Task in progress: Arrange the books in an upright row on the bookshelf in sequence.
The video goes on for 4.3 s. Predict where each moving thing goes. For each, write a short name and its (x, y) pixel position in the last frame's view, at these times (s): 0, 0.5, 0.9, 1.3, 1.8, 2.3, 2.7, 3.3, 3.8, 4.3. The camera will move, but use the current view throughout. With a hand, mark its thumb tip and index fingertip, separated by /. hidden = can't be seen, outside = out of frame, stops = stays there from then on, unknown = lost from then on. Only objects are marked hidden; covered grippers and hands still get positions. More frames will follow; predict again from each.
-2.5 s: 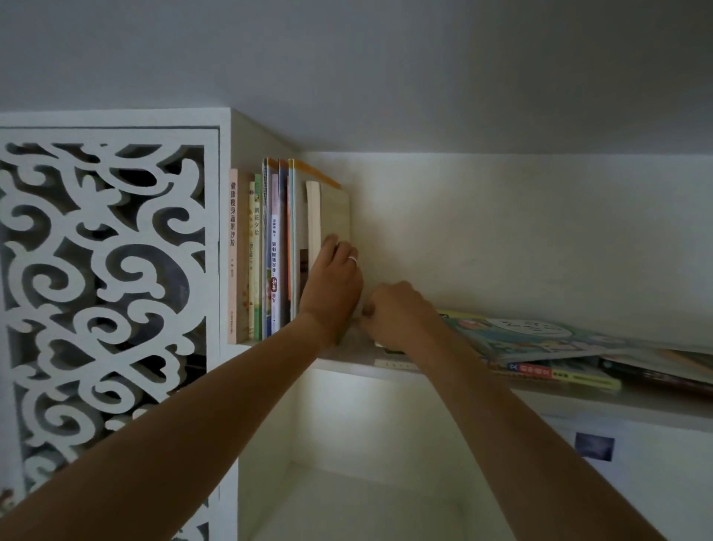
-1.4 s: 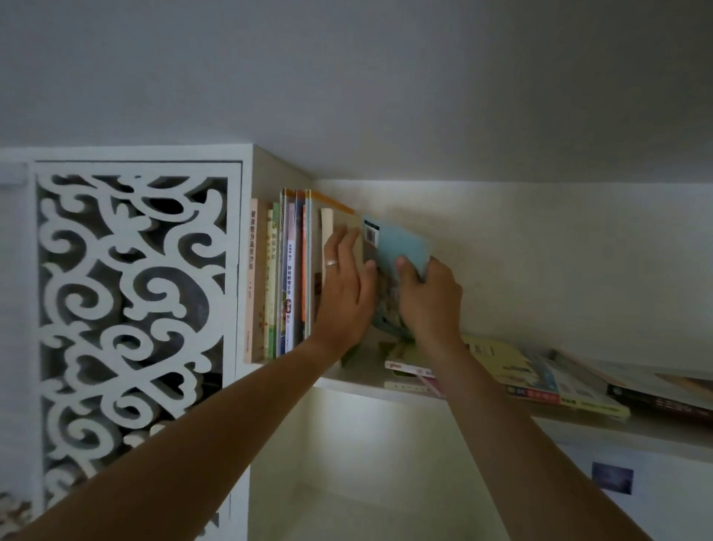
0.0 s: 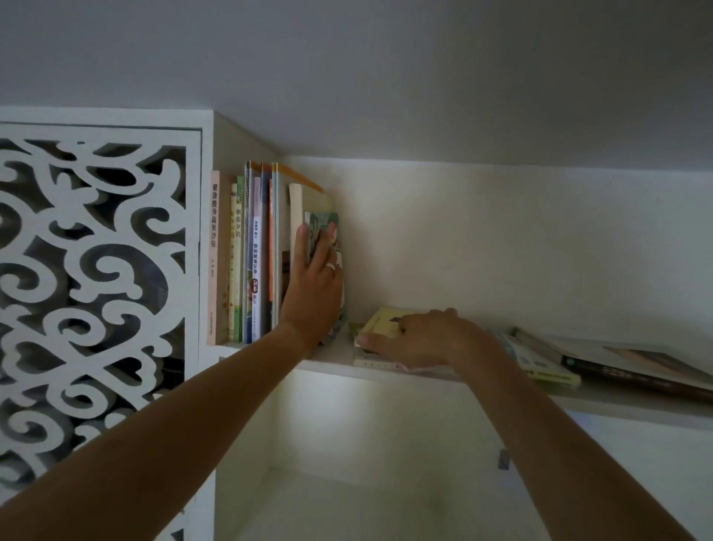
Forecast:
light blue picture book: (326, 240) (316, 226) (316, 226) (316, 226) (316, 226) (316, 226) (316, 226) (316, 226) (316, 226) hidden
tall yellow book: (507, 355) (489, 347) (366, 238) (332, 215) (311, 240) (342, 242) (338, 209) stops
pink book: (389, 349) (389, 349) (389, 349) (389, 349) (389, 349) (405, 328) (370, 266) (343, 224) (353, 242) (340, 247)
white book with colorful booklet: (379, 364) (379, 364) (379, 364) (379, 364) (379, 364) (379, 364) (379, 364) (430, 367) (411, 338) (417, 249)
left hand: (334, 280)/(330, 256) (326, 292)/(329, 264) (343, 272)/(338, 267) (366, 278)/(345, 225) (340, 272)/(304, 220) (329, 280)/(350, 241) (342, 275)/(335, 237) (347, 274)/(364, 241) (351, 283)/(349, 250) (346, 281)/(341, 254)
right hand: (359, 337)/(399, 331) (373, 324)/(396, 330) (381, 215)/(387, 248) (354, 179)/(339, 206) (315, 266)/(316, 258) (403, 319)/(418, 329) (388, 225)/(377, 245) (356, 368)/(352, 334) (417, 353)/(398, 327) (423, 268)/(432, 277)

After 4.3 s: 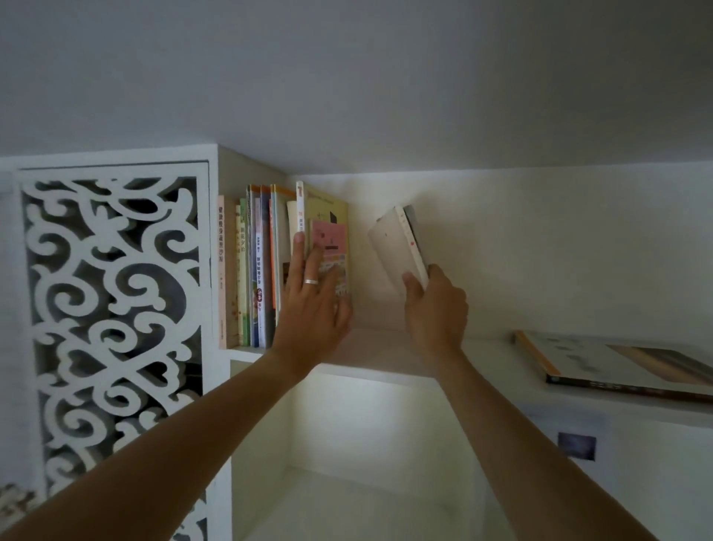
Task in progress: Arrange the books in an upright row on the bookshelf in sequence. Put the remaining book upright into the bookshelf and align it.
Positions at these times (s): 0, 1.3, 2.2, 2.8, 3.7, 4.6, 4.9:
white book with colorful booklet: (401, 254) (342, 258) (312, 227) stops
sunset-cover booklet and dark-spined book: (618, 364) (618, 364) (555, 361) (483, 352) (439, 332) (353, 243) (358, 241)
left hand: (340, 288)/(335, 263) (354, 311)/(348, 277) (398, 307)/(376, 290) (397, 297)/(381, 296) (363, 252)/(370, 259) (351, 272)/(344, 254) (356, 269)/(350, 259)
right hand: (411, 272)/(423, 280) (353, 317)/(353, 336) (542, 328)/(594, 341) (489, 340)/(529, 359) (465, 342)/(462, 317) (352, 266)/(342, 273) (366, 272)/(353, 280)

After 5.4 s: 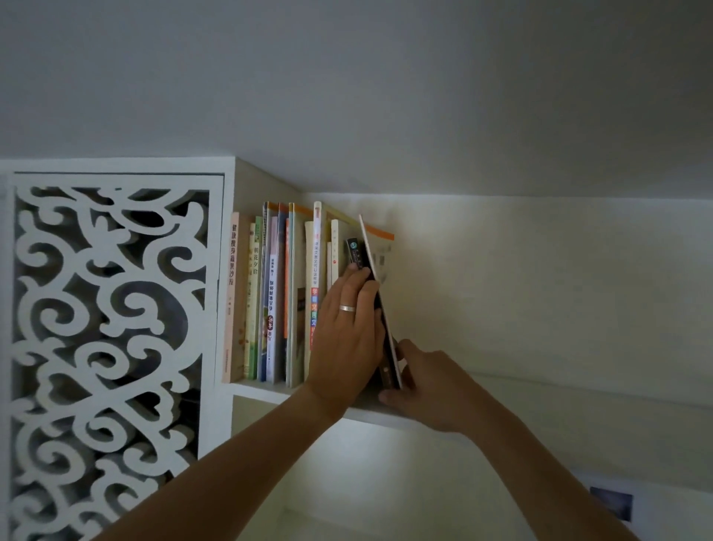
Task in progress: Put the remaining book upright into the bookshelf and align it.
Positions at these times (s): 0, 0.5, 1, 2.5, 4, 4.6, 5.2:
tall yellow book: (316, 279) (316, 279) (320, 280) (338, 270) (140, 280) (153, 280) (236, 269)
sunset-cover booklet and dark-spined book: (379, 296) (348, 292) (302, 296) (242, 277) stops
left hand: (378, 301)/(371, 285) (341, 318)/(335, 274) (324, 314)/(316, 291) (344, 320)/(309, 258) (104, 320)/(120, 244) (130, 321)/(138, 248) (253, 291)/(228, 267)
right hand: (375, 391)/(386, 353) (322, 377)/(352, 332) (317, 369)/(357, 313) (328, 349)/(369, 310) (214, 310)/(340, 285) (232, 311)/(327, 271) (258, 316)/(342, 269)

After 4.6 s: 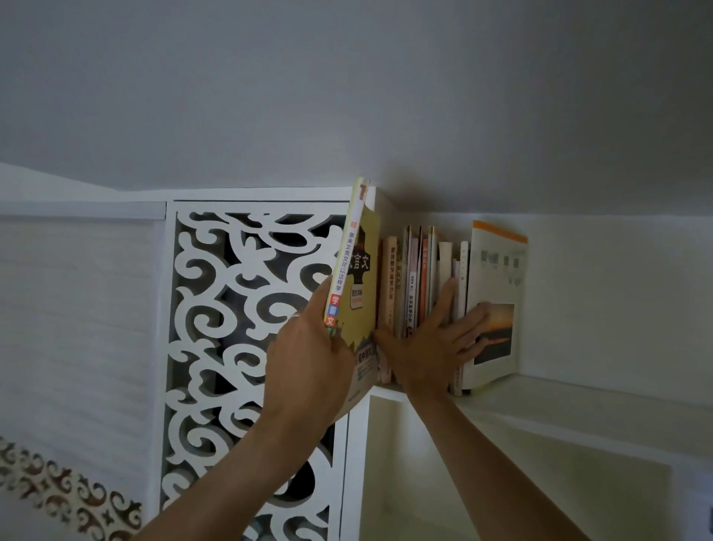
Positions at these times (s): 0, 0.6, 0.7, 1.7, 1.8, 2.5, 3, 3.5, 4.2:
tall yellow book: (354, 296) (392, 285) (396, 281) (386, 300) stops
sunset-cover booklet and dark-spined book: (495, 303) (495, 303) (495, 303) (495, 303) (495, 303) (495, 303) (495, 303) (495, 303) (536, 293)
bunch of thin tall booklets: (404, 279) (404, 279) (404, 279) (404, 279) (404, 279) (430, 289) (430, 284) (436, 282) (425, 284)
left hand: (328, 329)/(334, 269) (401, 304)/(373, 282) (398, 303)/(385, 297) (432, 324)/(403, 305) (437, 327)/(403, 313) (428, 327)/(422, 316) (428, 326)/(403, 295) (439, 325)/(411, 291) (422, 321)/(405, 283)
right hand: (373, 321)/(455, 287) (398, 326)/(470, 284) (410, 333)/(487, 284) (424, 337)/(493, 291) (427, 335)/(494, 289) (445, 357)/(503, 291) (441, 356)/(506, 292) (447, 356)/(498, 286) (443, 348)/(511, 286)

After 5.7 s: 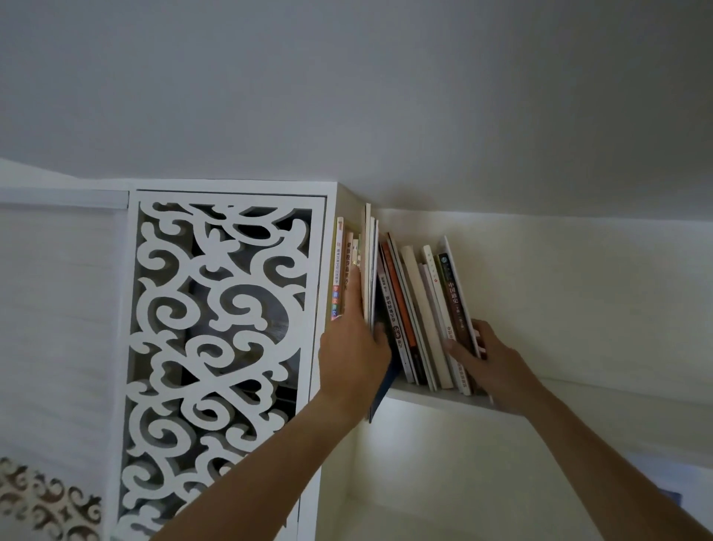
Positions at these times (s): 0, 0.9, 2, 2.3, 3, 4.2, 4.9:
bunch of thin tall booklets: (370, 290) (309, 282) (326, 273) (334, 281) (348, 251) (346, 270) (353, 279)
bunch of pastel-spined books: (351, 254) (345, 275) (362, 268) (367, 269) hidden (374, 281) (375, 277)
left hand: (378, 318)/(349, 263) (299, 323)/(283, 252) (320, 302)/(307, 239) (333, 310)/(320, 253) (342, 299)/(317, 223) (338, 316)/(312, 252) (359, 302)/(341, 258)
right hand: (445, 342)/(457, 320) (344, 315)/(364, 307) (352, 323)/(367, 281) (347, 321)/(365, 281) (377, 316)/(409, 277) (371, 312)/(396, 274) (364, 315)/(394, 273)

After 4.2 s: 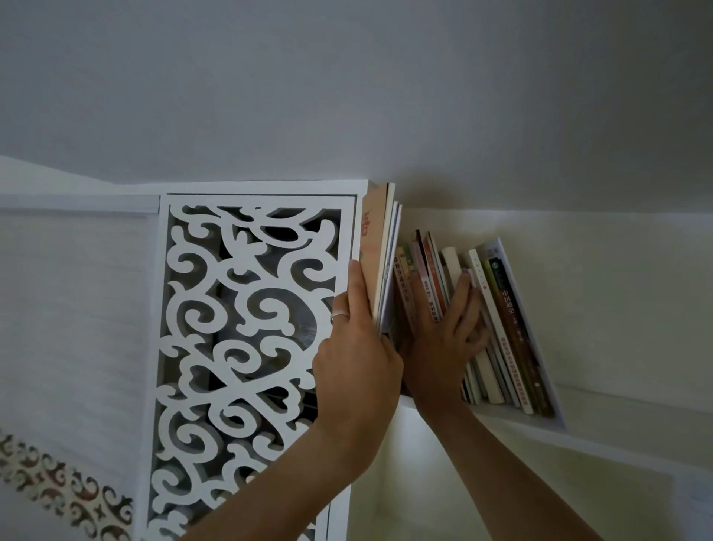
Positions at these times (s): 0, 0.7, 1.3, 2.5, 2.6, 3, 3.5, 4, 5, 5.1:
sunset-cover booklet and dark-spined book: (522, 332) (522, 332) (522, 332) (522, 332) (493, 298) (487, 294) (494, 294) (496, 295) (505, 302) (500, 303)
bunch of thin tall booklets: (381, 273) (389, 280) (390, 251) (383, 281) stops
bunch of pastel-spined books: (408, 284) (408, 280) (409, 276) (410, 311) (410, 311) (410, 311) (406, 294) (402, 279) (405, 288) (402, 288)
left hand: (371, 323)/(343, 254) (391, 307)/(372, 260) (394, 301)/(369, 264) (385, 337)/(375, 303) (391, 335)/(377, 305) (414, 339)/(388, 303) (420, 342)/(405, 305) (446, 342)/(395, 307) (427, 328)/(384, 295) (426, 335)/(379, 298)
right hand: (403, 317)/(431, 277) (396, 321)/(429, 276) (399, 326)/(426, 277) (456, 341)/(527, 295) (442, 347)/(515, 294) (429, 344)/(513, 297) (447, 337)/(517, 302) (445, 339)/(516, 304) (459, 378)/(530, 306) (460, 375)/(526, 312)

